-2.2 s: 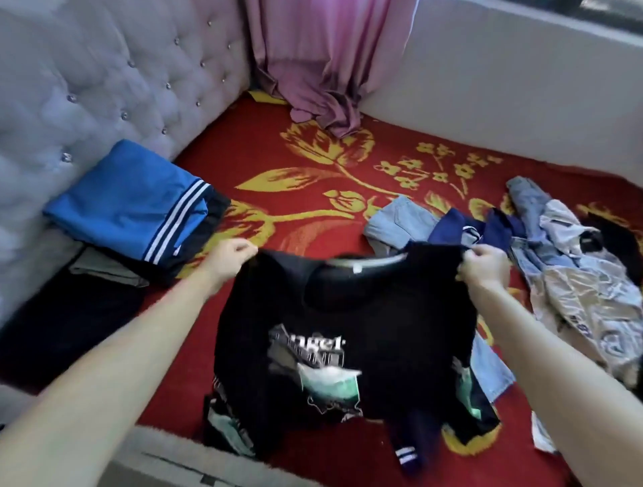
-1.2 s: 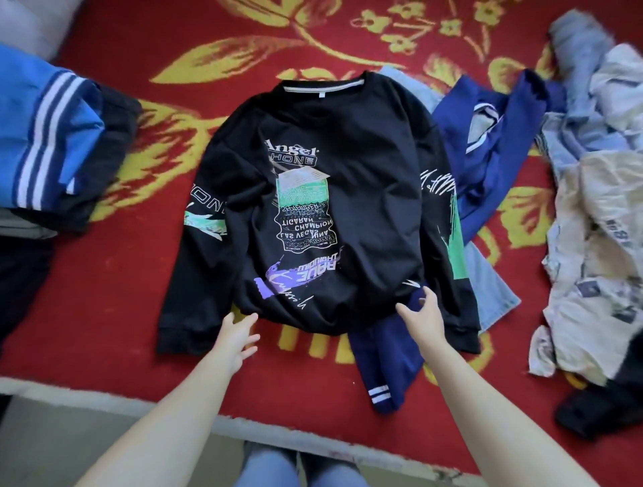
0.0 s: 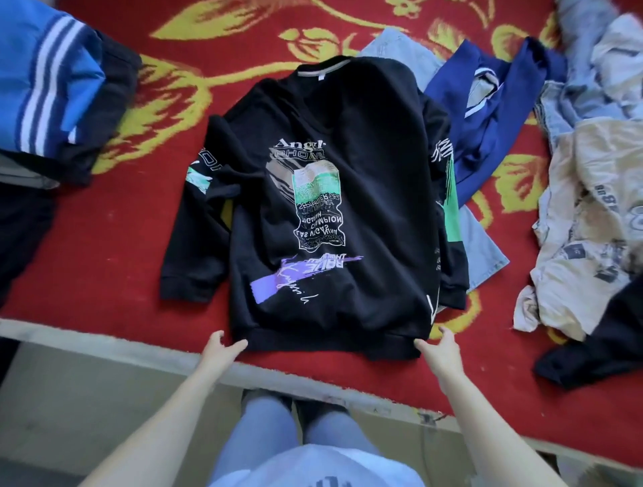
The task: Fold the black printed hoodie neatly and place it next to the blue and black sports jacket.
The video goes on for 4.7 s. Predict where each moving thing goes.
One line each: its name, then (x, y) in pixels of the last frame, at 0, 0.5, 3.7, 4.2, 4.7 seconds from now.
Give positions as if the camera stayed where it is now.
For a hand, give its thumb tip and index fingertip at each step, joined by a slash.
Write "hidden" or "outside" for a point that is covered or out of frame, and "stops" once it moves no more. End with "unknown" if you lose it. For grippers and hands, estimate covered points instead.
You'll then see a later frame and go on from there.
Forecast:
black printed sweatshirt: (337, 206) (334, 205) (318, 238) (315, 242) (323, 251)
left hand: (246, 341)/(223, 332) (238, 328)/(238, 327) unknown
right hand: (416, 342)/(440, 328) (411, 339)/(412, 336) (221, 248)/(223, 222) (360, 262)/(373, 250) (476, 283)/(487, 283)

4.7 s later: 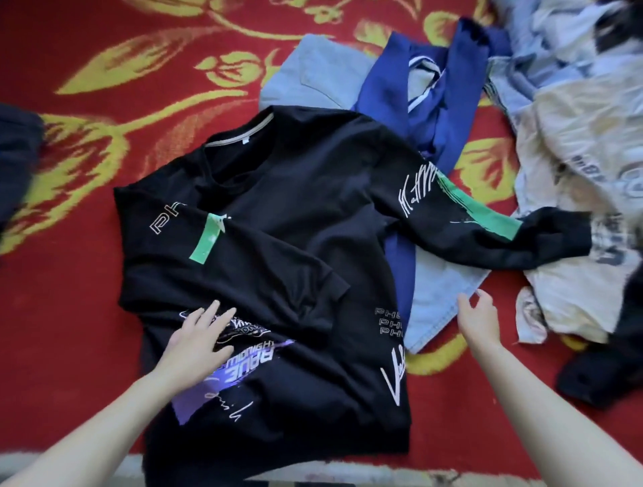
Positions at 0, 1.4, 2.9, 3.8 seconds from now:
left hand: (234, 342)/(234, 300) (243, 302)/(248, 305) (188, 337)/(192, 324) (151, 266)/(132, 256)
right hand: (462, 297)/(476, 292) (305, 337)/(297, 301) (381, 227)/(387, 204) (312, 204)/(322, 206)

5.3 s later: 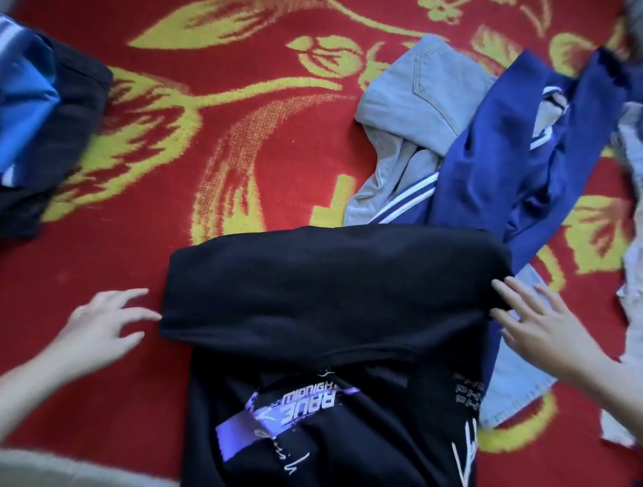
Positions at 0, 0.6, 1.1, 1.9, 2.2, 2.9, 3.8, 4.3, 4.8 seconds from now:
black printed sweatshirt: (337, 336) (338, 337) (339, 302) (333, 380) (333, 379) (351, 378) (341, 372) stops
left hand: (132, 341)/(159, 319) (217, 278)/(230, 227) (200, 199)/(204, 170) (196, 458)/(190, 428) (213, 423)/(218, 365) (216, 413)/(228, 362) (222, 415)/(229, 361) stops
right hand: (511, 316)/(506, 312) (467, 256)/(457, 208) (545, 245)/(559, 235) (474, 430)/(499, 409) (471, 421)/(486, 398) (546, 333)/(557, 350) (396, 434)/(406, 406) (476, 397)/(514, 383) (479, 377)/(485, 359)

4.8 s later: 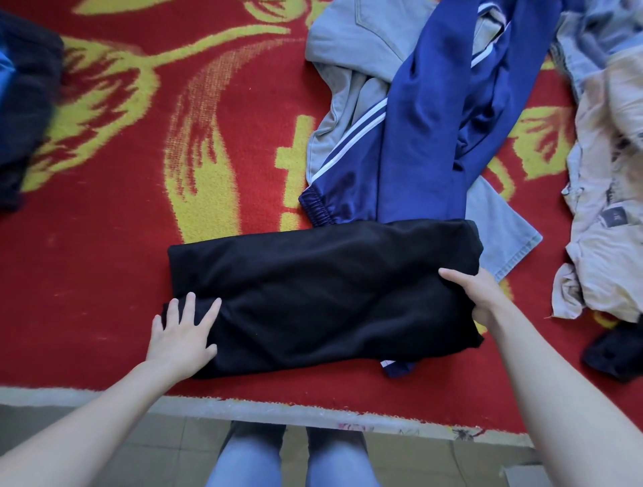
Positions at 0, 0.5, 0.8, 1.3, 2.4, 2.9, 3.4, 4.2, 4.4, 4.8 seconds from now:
black printed sweatshirt: (323, 295) (333, 297) (277, 297) (271, 301) (243, 299) (246, 302) (259, 315) (256, 302) (263, 300) (268, 289)
left hand: (216, 339)/(217, 293) (213, 339)/(216, 295) (175, 285)/(195, 286) (224, 349)/(231, 286) (191, 298)/(177, 263) (179, 282)/(166, 256) (216, 314)/(185, 269) (165, 295)/(163, 262) (200, 367)/(220, 330) (181, 368)/(215, 314)
right hand: (437, 272)/(443, 259) (452, 272)/(461, 276) (227, 311)/(233, 303) (307, 393)/(325, 329) (205, 338)/(186, 337) (335, 311)/(332, 298) (323, 356)/(319, 354) (218, 410)/(238, 342) (273, 428)/(254, 345) (293, 389)/(263, 337)

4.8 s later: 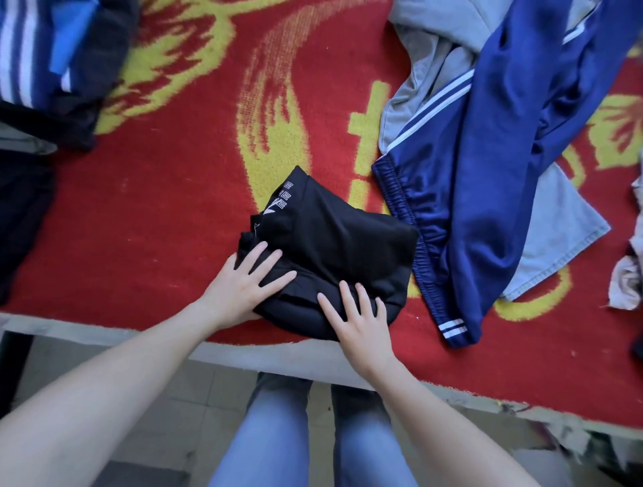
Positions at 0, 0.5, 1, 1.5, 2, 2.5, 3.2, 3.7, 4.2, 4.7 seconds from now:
black printed sweatshirt: (327, 256) (333, 251) (335, 243) outside outside (67, 146) outside stops
left hand: (247, 322)/(284, 272) (271, 288)/(295, 265) (253, 280)/(264, 224) unknown
right hand: (354, 352)/(329, 300) (361, 316)/(337, 274) (420, 296)/(357, 247) unknown

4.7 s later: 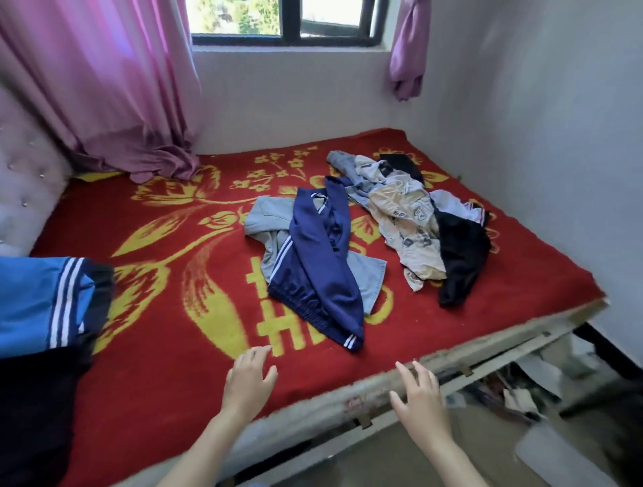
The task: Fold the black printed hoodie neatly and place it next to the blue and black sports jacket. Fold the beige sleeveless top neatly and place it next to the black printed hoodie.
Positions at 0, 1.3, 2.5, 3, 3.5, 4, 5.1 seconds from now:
beige sleeveless top with dark trim: (407, 233) (407, 233) (412, 218) (412, 218) (348, 222) (322, 198) (376, 181)
left hand: (273, 360)/(269, 338) (360, 263)/(351, 255) (389, 255)/(379, 252) (402, 208)/(388, 191) (326, 152)/(322, 146) (287, 109)/(297, 103) (312, 137)/(319, 136)
right hand: (390, 382)/(398, 350) (437, 282)/(435, 268) (428, 244)/(430, 249) (409, 150)/(410, 151) (383, 108)/(384, 109) (370, 78)/(372, 85) (435, 15)/(432, 21)

